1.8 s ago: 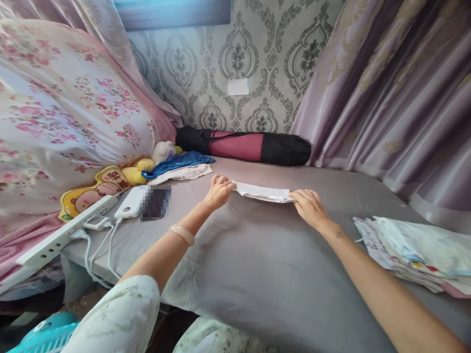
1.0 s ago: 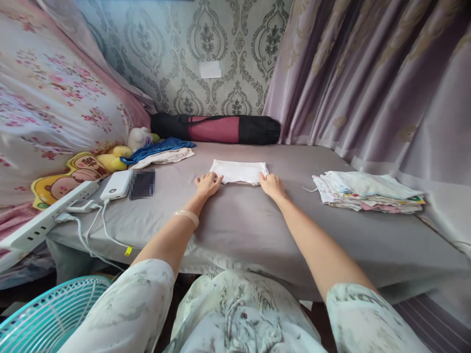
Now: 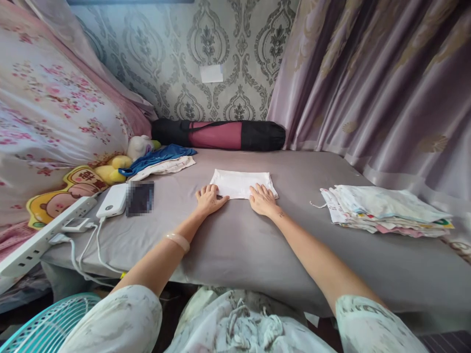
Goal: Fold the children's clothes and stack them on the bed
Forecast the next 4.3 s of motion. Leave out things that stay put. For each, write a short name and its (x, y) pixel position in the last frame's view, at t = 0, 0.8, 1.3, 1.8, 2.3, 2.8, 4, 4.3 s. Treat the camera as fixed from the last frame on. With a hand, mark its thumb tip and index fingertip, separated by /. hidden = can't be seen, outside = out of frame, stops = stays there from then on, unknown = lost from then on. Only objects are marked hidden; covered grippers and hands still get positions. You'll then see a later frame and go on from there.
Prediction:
left hand: (227, 197)/(219, 191) (236, 179)/(235, 174) (231, 177)/(227, 174) (218, 182)/(218, 176) (217, 184)/(218, 180) (215, 184)/(217, 180) (212, 182)/(215, 179) (212, 182)/(214, 180)
right hand: (251, 196)/(250, 188) (239, 180)/(240, 174) (258, 180)/(262, 175) (257, 178)/(260, 172) (252, 180)/(256, 175) (241, 181)/(244, 176) (227, 179)/(231, 173) (221, 180)/(224, 174)

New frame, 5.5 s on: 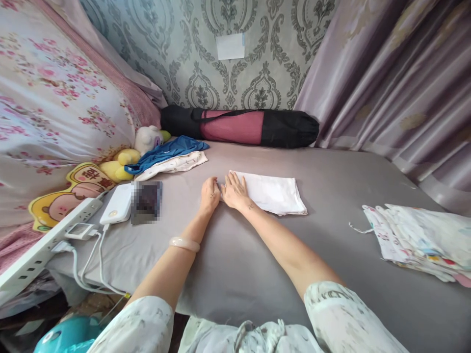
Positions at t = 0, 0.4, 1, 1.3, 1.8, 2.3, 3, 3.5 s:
left hand: (214, 183)/(219, 180) (213, 182)/(218, 180) (223, 187)/(228, 184) (228, 189)/(232, 184) (232, 193)/(234, 185) (232, 193)/(236, 186) stops
right hand: (223, 185)/(226, 176) (222, 187)/(225, 179) (232, 183)/(231, 175) (238, 181)/(239, 173) unknown

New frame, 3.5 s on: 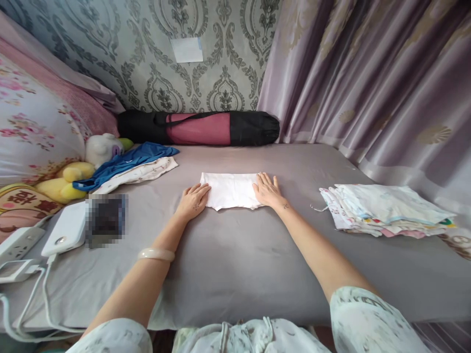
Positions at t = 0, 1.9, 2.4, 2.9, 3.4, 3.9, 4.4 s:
white folded garment: (233, 190) (233, 191) (263, 186) (373, 198) (407, 196) (394, 200) (385, 204)
right hand: (254, 185)/(256, 176) (261, 186)/(263, 189) (294, 176)/(295, 175) unknown

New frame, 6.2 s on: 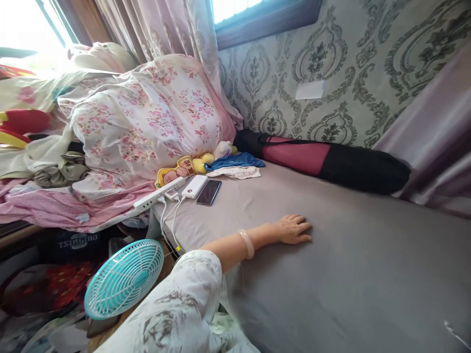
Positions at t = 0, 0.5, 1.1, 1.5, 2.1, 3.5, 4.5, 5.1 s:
blue Pepsi T-shirt: (235, 162) (235, 162) (235, 162) (238, 160) (240, 159) (281, 201) (340, 240) (321, 241)
left hand: (313, 241)/(312, 228) (293, 225)/(298, 221) (217, 168)/(218, 166) unknown

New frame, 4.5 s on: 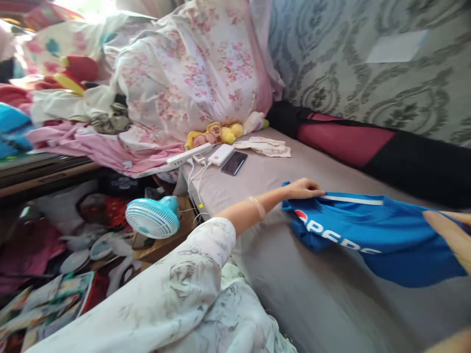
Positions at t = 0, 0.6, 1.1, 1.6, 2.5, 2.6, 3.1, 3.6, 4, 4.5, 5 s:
blue Pepsi T-shirt: (372, 240) (348, 235) (337, 231) (330, 218) (372, 181) (394, 165) (399, 174) (397, 168) (421, 158) (426, 169) (335, 240)
left hand: (325, 194)/(319, 199) (312, 203)/(307, 200) (312, 191)/(304, 191) (320, 173)/(312, 172) (371, 79)/(358, 79) (379, 67)/(367, 73) (402, 55)/(393, 59) (401, 62)/(400, 66) (416, 33)/(409, 39) outside (343, 126)/(345, 127)

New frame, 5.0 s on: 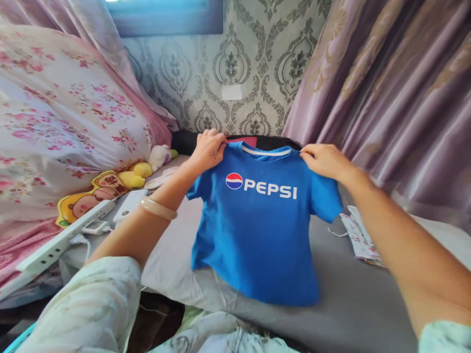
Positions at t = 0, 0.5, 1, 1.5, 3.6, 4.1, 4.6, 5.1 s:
left hand: (224, 146)/(226, 145) (232, 172)/(234, 174) (231, 173)/(233, 175) (234, 175)/(235, 177) (227, 178)/(219, 178) (212, 176)/(211, 175) (215, 177)/(213, 174) (245, 182)/(241, 177)

